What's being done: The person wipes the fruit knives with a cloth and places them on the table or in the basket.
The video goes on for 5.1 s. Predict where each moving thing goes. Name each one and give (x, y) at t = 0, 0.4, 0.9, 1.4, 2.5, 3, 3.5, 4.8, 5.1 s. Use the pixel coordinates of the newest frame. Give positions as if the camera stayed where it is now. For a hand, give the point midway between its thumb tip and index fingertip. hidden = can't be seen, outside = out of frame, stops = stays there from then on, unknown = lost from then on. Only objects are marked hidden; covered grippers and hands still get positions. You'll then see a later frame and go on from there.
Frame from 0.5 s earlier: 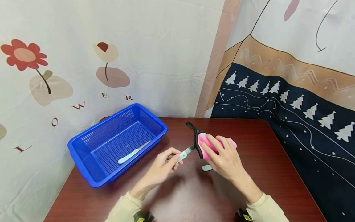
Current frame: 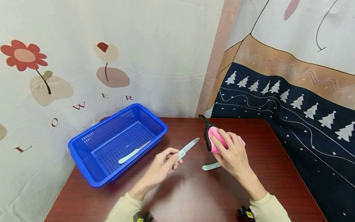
pink cloth with black trim: (219, 139) (203, 150) (196, 156) (203, 147) (214, 139) (197, 152) (200, 149) (208, 147) (196, 156)
fruit knife with mint handle: (185, 152) (182, 154) (180, 157) (181, 154) (184, 151) (181, 157) (181, 155) (183, 153) (180, 157)
right hand: (208, 143) (192, 154) (184, 159) (191, 151) (203, 143) (186, 156) (188, 152) (195, 151) (185, 160)

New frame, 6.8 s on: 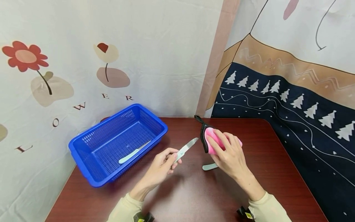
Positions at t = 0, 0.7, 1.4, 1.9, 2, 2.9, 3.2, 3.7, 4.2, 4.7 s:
pink cloth with black trim: (216, 139) (196, 155) (200, 151) (206, 145) (208, 144) (210, 146) (197, 154) (199, 151) (206, 145) (214, 144)
fruit knife with mint handle: (184, 151) (179, 157) (181, 155) (183, 153) (183, 152) (184, 152) (180, 158) (181, 156) (182, 154) (172, 151)
left hand: (174, 156) (176, 155) (175, 156) (175, 157) (175, 157) (176, 155) (177, 156) (176, 156) (173, 158) (163, 155)
right hand: (204, 144) (184, 159) (187, 154) (193, 149) (195, 147) (197, 150) (186, 157) (187, 154) (193, 149) (202, 148)

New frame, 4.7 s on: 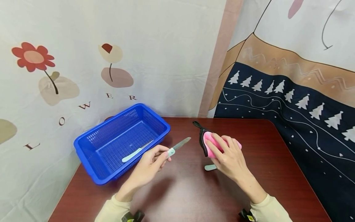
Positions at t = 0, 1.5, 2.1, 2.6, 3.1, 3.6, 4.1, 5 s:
pink cloth with black trim: (216, 144) (228, 146) (234, 148) (238, 148) (247, 152) (254, 154) (257, 157) (255, 159)
fruit knife with mint handle: (174, 150) (128, 122) (125, 136) stops
fruit knife with mint handle: (212, 167) (212, 167) (212, 167) (212, 167) (212, 167) (212, 167) (212, 167) (218, 158)
left hand: (165, 154) (121, 123) (116, 123) (132, 120) (171, 128) (199, 145) (216, 161) (216, 167)
right hand: (204, 148) (218, 149) (225, 149) (230, 150) (239, 150) (247, 152) (250, 155) (248, 158)

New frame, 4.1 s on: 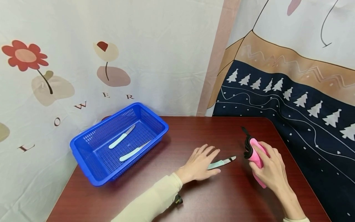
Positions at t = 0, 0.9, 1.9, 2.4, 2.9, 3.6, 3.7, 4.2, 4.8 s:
pink cloth with black trim: (256, 156) (254, 158) (248, 157) (233, 151) (208, 149) (200, 152) (203, 149) (212, 144) (225, 137)
fruit knife with mint handle: (221, 163) (221, 162) (210, 161) (193, 152) (187, 147) (183, 148) (184, 148) (185, 147) (181, 143)
left hand: (215, 160) (214, 166) (199, 164) (184, 154) (178, 149) (179, 148) (179, 148) (178, 149) (173, 146)
right hand: (249, 154) (247, 157) (241, 155) (225, 152) (200, 153) (189, 155) (191, 153) (200, 147) (215, 140)

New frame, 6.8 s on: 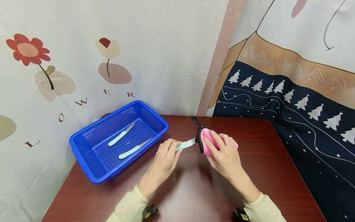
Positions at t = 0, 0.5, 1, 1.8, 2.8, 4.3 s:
pink cloth with black trim: (212, 141) (222, 138) (209, 144) (196, 151) (213, 140) (197, 151)
right hand: (200, 144) (210, 141) (197, 147) (185, 155) (202, 143) (186, 154)

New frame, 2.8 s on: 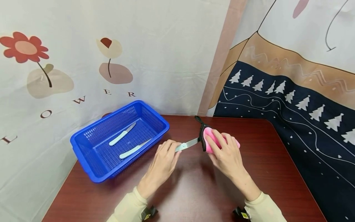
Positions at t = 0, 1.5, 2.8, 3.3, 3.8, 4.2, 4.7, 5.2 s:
pink cloth with black trim: (214, 140) (198, 151) (222, 139) (202, 148) (196, 153) (201, 148) (208, 144) (220, 137)
right hand: (203, 143) (187, 154) (210, 142) (190, 150) (184, 155) (188, 151) (195, 148) (207, 141)

